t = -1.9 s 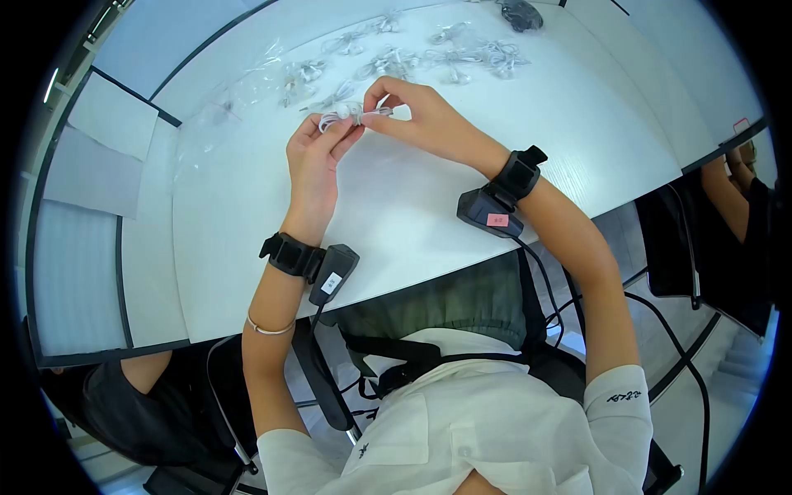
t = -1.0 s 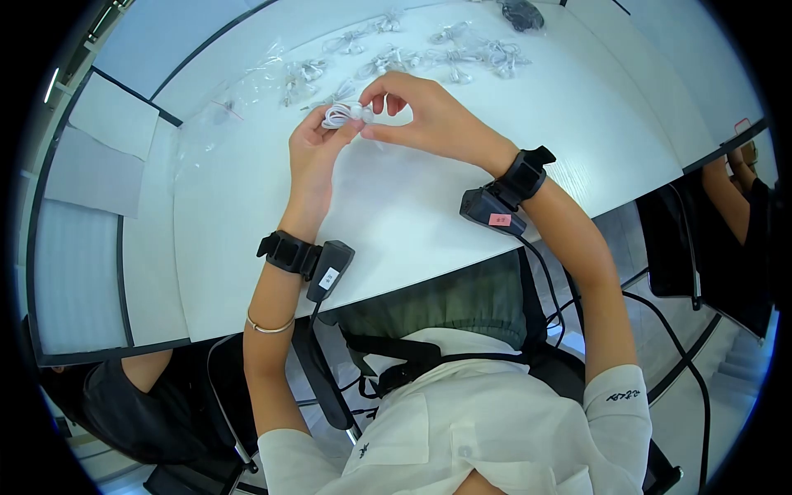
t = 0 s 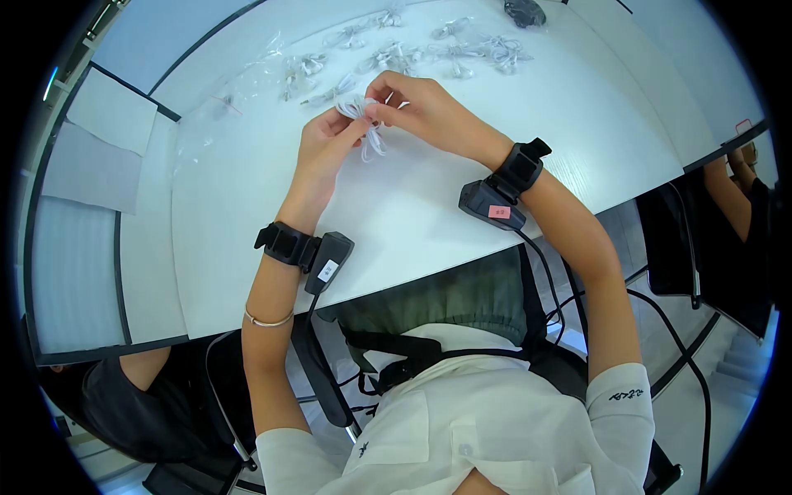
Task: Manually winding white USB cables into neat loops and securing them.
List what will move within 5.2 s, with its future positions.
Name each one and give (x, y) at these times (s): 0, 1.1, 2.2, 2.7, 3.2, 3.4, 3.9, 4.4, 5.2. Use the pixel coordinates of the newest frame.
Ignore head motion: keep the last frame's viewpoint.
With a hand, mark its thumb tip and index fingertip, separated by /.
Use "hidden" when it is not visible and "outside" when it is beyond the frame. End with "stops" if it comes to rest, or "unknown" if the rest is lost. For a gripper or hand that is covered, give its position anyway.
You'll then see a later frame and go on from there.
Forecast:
white coiled cable: (365, 123) (365, 106) (360, 113) (367, 106) (366, 102) (366, 103) (363, 101) (358, 107) (342, 99)
left hand: (364, 117)/(370, 110) (367, 114)/(357, 99) (347, 110)/(358, 108) (353, 116)/(358, 103) (352, 112)/(353, 103) (349, 111)/(354, 106) (349, 106)/(344, 110) (359, 112)/(347, 110) (338, 104)/(334, 100)
right hand: (373, 111)/(374, 105) (376, 114)/(379, 115) (373, 114)/(381, 124) (378, 105)/(381, 116) (378, 106)/(381, 118) (378, 108)/(381, 119) (366, 116)/(385, 122) (369, 117)/(387, 120) (371, 118)/(371, 116)

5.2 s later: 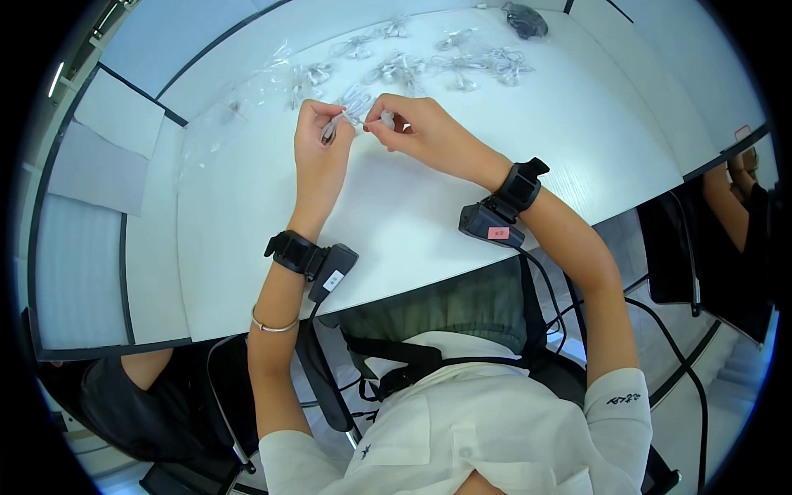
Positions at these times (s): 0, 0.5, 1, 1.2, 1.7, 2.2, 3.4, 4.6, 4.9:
white coiled cable: (349, 111) (356, 115) (372, 124) (369, 119) (359, 114) (363, 117) (367, 118) (366, 109) (366, 107)
left hand: (346, 116)/(341, 112) (341, 118)/(344, 119) (365, 132)/(367, 127) (358, 126)/(365, 118) (346, 120)/(357, 111) (344, 123)/(354, 116) (352, 122)/(362, 114) (364, 117)/(362, 113) (361, 116)/(364, 115)
right hand: (377, 131)/(377, 128) (388, 131)/(381, 127) (391, 135)/(388, 135) (385, 130)/(387, 131) (373, 124)/(382, 120) (376, 127)/(380, 120) (376, 128)/(384, 117) (379, 120)/(395, 117) (379, 118)/(394, 113)

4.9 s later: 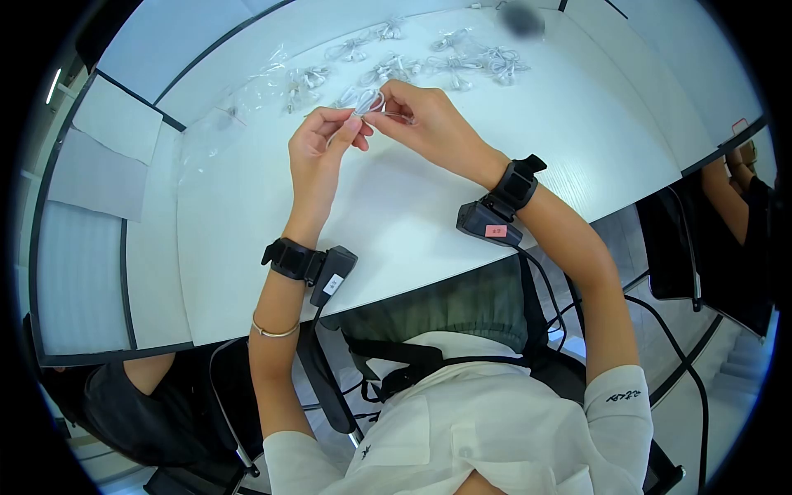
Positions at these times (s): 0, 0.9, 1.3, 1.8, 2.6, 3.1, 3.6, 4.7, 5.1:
white coiled cable: (360, 109) (363, 108) (354, 114) (352, 111) (367, 126) (356, 128) (351, 115) (359, 125) (374, 197)
left hand: (356, 118)/(359, 118) (356, 119)/(356, 114) (361, 119)/(357, 109) (359, 121)/(348, 114) (373, 136)/(361, 123) (355, 115)/(370, 127) (357, 113)/(364, 125) (364, 138)/(354, 111) (320, 139)/(320, 103)
right hand: (373, 119)/(389, 115) (371, 121)/(382, 126) (371, 119)/(380, 124) (375, 117)/(369, 110) (381, 130)/(372, 122) (376, 122)/(376, 118) (374, 118)/(382, 116) (378, 122)/(371, 115) (390, 179)/(383, 186)

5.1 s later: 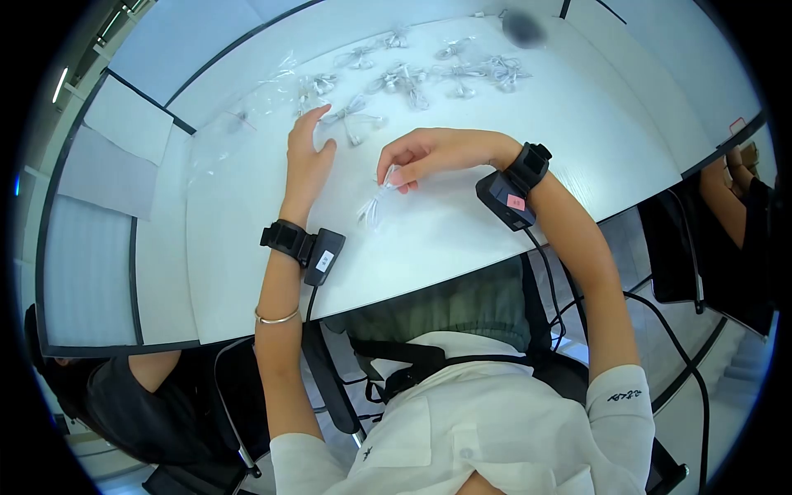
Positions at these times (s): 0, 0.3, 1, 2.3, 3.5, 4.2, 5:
white coiled cable: (379, 198) (376, 155) (367, 153) (356, 151) (325, 137) (313, 135) (298, 163)
white coiled cable: (344, 114) (339, 115) (295, 119) (329, 143) (311, 125) (304, 127) (294, 154)
white coiled cable: (411, 84) (411, 84) (411, 84) (411, 84) (411, 108) (397, 120) (384, 127)
left hand: (327, 143)/(328, 108) (333, 125)/(329, 110) (297, 123)/(288, 109) (340, 143)/(345, 134) (313, 139)/(306, 118) (304, 143)/(304, 115) (365, 145)/(362, 120)
right hand: (394, 181)/(387, 188) (388, 151)/(377, 145) (380, 147)/(375, 144) (383, 145)/(372, 134) (413, 119)/(407, 110) (406, 124)/(398, 122) (399, 126)/(387, 125)

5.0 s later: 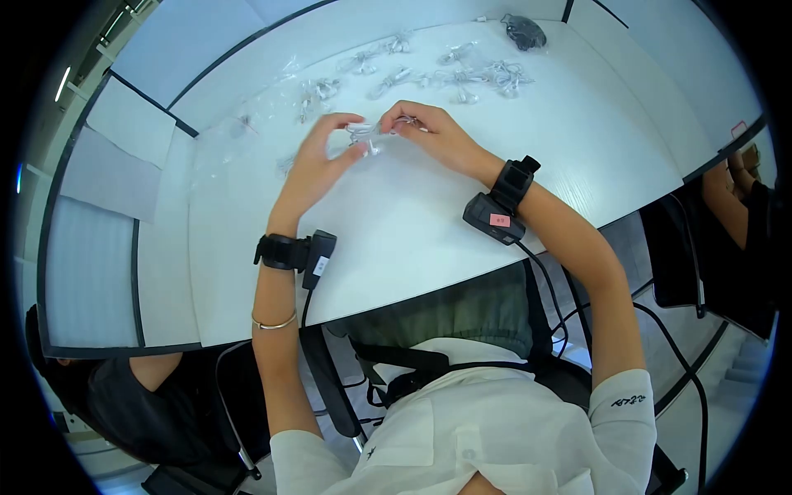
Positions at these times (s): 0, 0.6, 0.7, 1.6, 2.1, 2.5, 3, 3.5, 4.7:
left hand: (363, 147)/(360, 123) (372, 143)/(368, 119) (375, 144)/(372, 124) (369, 136)/(368, 123) (358, 127)/(376, 121) (361, 128)/(374, 123) (372, 133)/(377, 126) (374, 135)/(371, 124) (361, 132)/(367, 127)

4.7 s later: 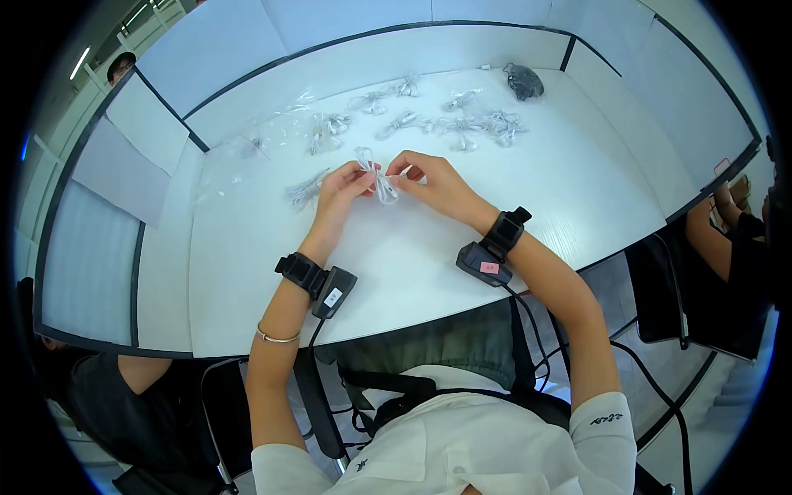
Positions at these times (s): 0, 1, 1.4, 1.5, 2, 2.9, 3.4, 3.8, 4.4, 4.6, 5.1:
right hand: (395, 181)/(393, 175) (393, 185)/(397, 179) (399, 177)/(395, 168) (396, 183)/(389, 174) (393, 194)/(394, 186) (391, 207)/(396, 191) (393, 197)/(396, 185) (395, 186)/(399, 181) (393, 178)/(397, 173) (396, 178)/(398, 173) (392, 181)/(390, 173)

